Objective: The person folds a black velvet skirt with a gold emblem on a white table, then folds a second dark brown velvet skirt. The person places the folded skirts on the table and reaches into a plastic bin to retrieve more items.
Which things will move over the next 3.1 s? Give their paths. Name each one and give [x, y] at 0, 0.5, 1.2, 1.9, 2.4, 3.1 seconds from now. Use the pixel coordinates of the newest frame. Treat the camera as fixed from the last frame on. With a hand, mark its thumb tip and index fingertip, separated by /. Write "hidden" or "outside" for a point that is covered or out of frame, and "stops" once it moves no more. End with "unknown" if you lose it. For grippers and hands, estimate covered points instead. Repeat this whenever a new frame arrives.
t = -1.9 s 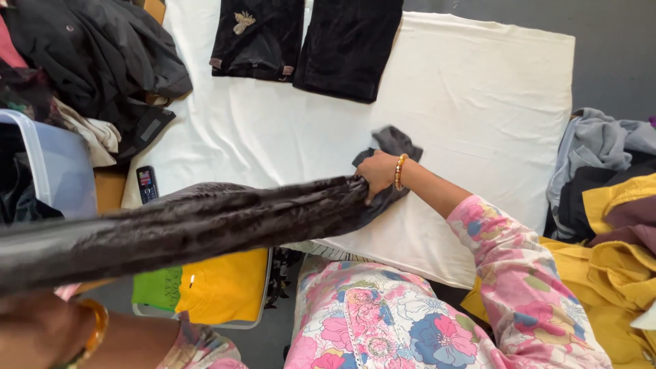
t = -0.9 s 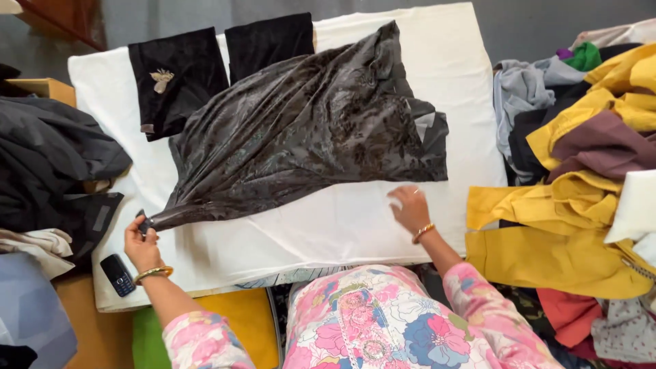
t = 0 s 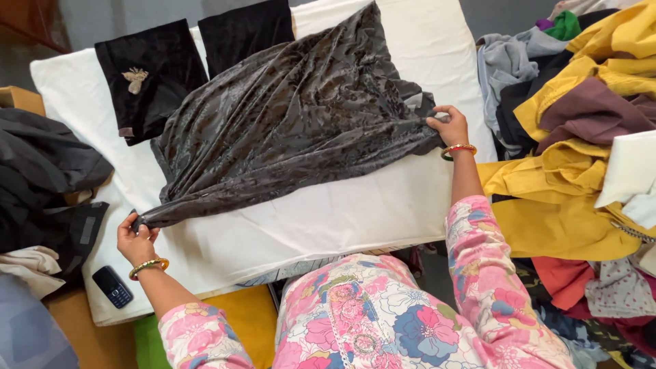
dark brown patterned velvet skirt: [297, 123] [299, 121] [311, 147] [308, 150] [340, 148] [336, 155]
left hand: [144, 225]/[135, 215] [140, 226]/[130, 215] [117, 251]/[96, 249] [144, 266]/[129, 257] [280, 207]/[272, 192] [238, 171]/[225, 168]
right hand: [430, 118]/[436, 109] [444, 149]/[442, 136] [499, 202]/[484, 195] [576, 170]/[577, 171] [331, 203]/[323, 167] [300, 230]/[289, 223]

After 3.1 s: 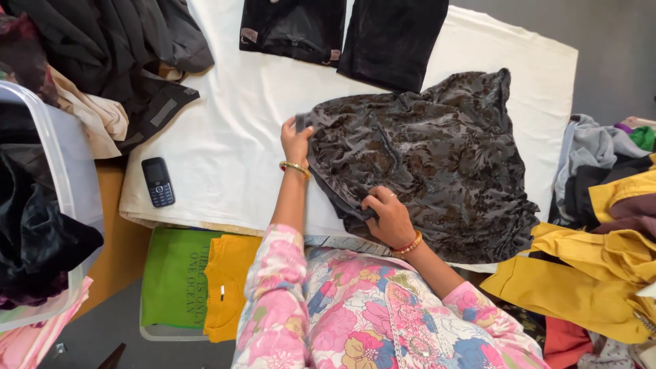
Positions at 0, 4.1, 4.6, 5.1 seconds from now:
dark brown patterned velvet skirt: [430, 164] hidden [430, 112] [414, 132]
right hand: [371, 218]/[366, 207] [587, 113]/[594, 106] [437, 127]/[450, 103] [388, 129]/[391, 116]

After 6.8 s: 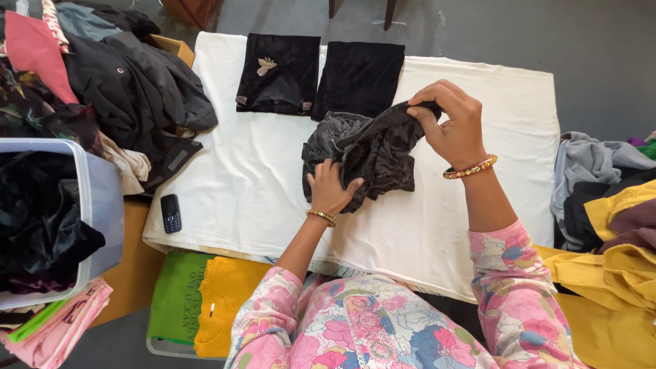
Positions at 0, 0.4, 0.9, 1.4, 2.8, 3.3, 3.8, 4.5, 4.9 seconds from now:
dark brown patterned velvet skirt: [367, 154] [356, 158] [359, 161] [355, 179] [356, 163] [394, 135] [472, 77] [440, 146] [446, 144]
left hand: [360, 179]/[338, 167] [288, 150]/[291, 131] [330, 194]/[346, 168] [325, 214]/[330, 213] [280, 175]/[279, 168] unknown
right hand: [410, 105]/[417, 102] [441, 101]/[453, 94] [413, 189]/[404, 181] [379, 277]/[370, 281] [399, 199]/[388, 194] unknown

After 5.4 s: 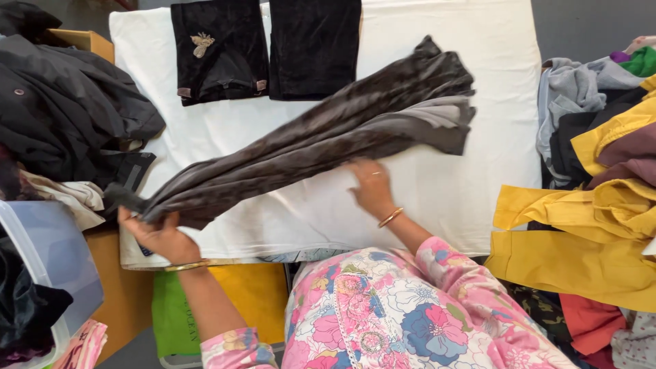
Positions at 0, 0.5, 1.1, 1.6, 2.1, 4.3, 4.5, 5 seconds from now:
dark brown patterned velvet skirt: [323, 133] [311, 145] [331, 166] [330, 173] [331, 170] [326, 87] [324, 27] [319, 120]
left hand: [183, 205]/[127, 200] [162, 207]/[118, 198] [147, 231]/[110, 223] [158, 239]/[131, 236] [149, 241]/[116, 239] unknown
right hand: [348, 191]/[347, 165] [409, 146]/[413, 133] [483, 144]/[484, 139] [442, 152]/[442, 144] [445, 150]/[442, 147] [564, 6]/outside [585, 17]/[583, 1] [463, 148]/[455, 142]

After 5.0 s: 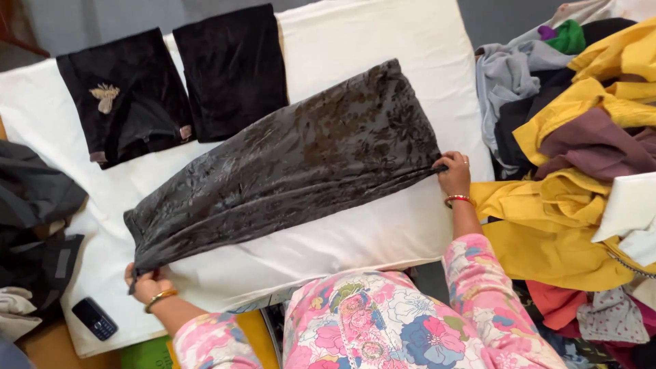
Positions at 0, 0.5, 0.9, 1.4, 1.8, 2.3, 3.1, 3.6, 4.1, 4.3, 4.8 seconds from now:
dark brown patterned velvet skirt: [292, 164] [294, 164] [297, 166] [304, 170] [303, 169] [313, 180] [321, 180] [320, 172] [292, 111] [292, 111] [288, 139]
left hand: [142, 270]/[123, 265] [152, 261]/[121, 268] [150, 269]/[126, 274] [204, 250]/[172, 276] [180, 238]/[185, 230] [182, 254]/[180, 259] [309, 236]/[305, 216] [169, 211]/[172, 208] [162, 119]/[144, 104] [167, 222]/[139, 224] [149, 251]/[117, 256]
right hand: [443, 169]/[435, 164] [437, 173]/[432, 170] [451, 178]/[446, 176] [454, 178]/[451, 172] [441, 170]/[453, 159] [450, 175]/[454, 169] [461, 171]/[470, 172] [494, 83]/[489, 84] [424, 31]/[430, 23] [438, 128]/[452, 112] [479, 145]/[489, 141]

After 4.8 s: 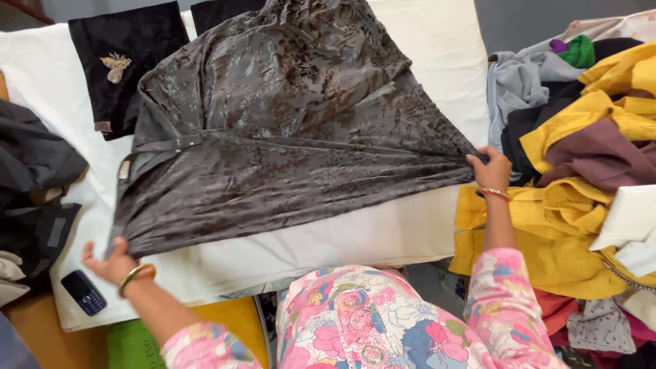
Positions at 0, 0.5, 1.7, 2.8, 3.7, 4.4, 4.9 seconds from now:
dark brown patterned velvet skirt: [282, 133] [298, 166] [318, 130] [316, 128] [316, 128] [297, 140] [292, 151]
left hand: [126, 238]/[91, 241] [161, 273]/[133, 277] [359, 86]/[354, 89] [380, 141]/[387, 112] [275, 166]/[270, 150] [235, 182]/[224, 178] [238, 183]/[222, 163]
right hand: [468, 156]/[478, 152] [449, 190]/[457, 186] [357, 139]/[355, 122] [380, 95]/[399, 74] [416, 109]/[423, 96] [431, 119]/[436, 113] [402, 110]/[411, 91]

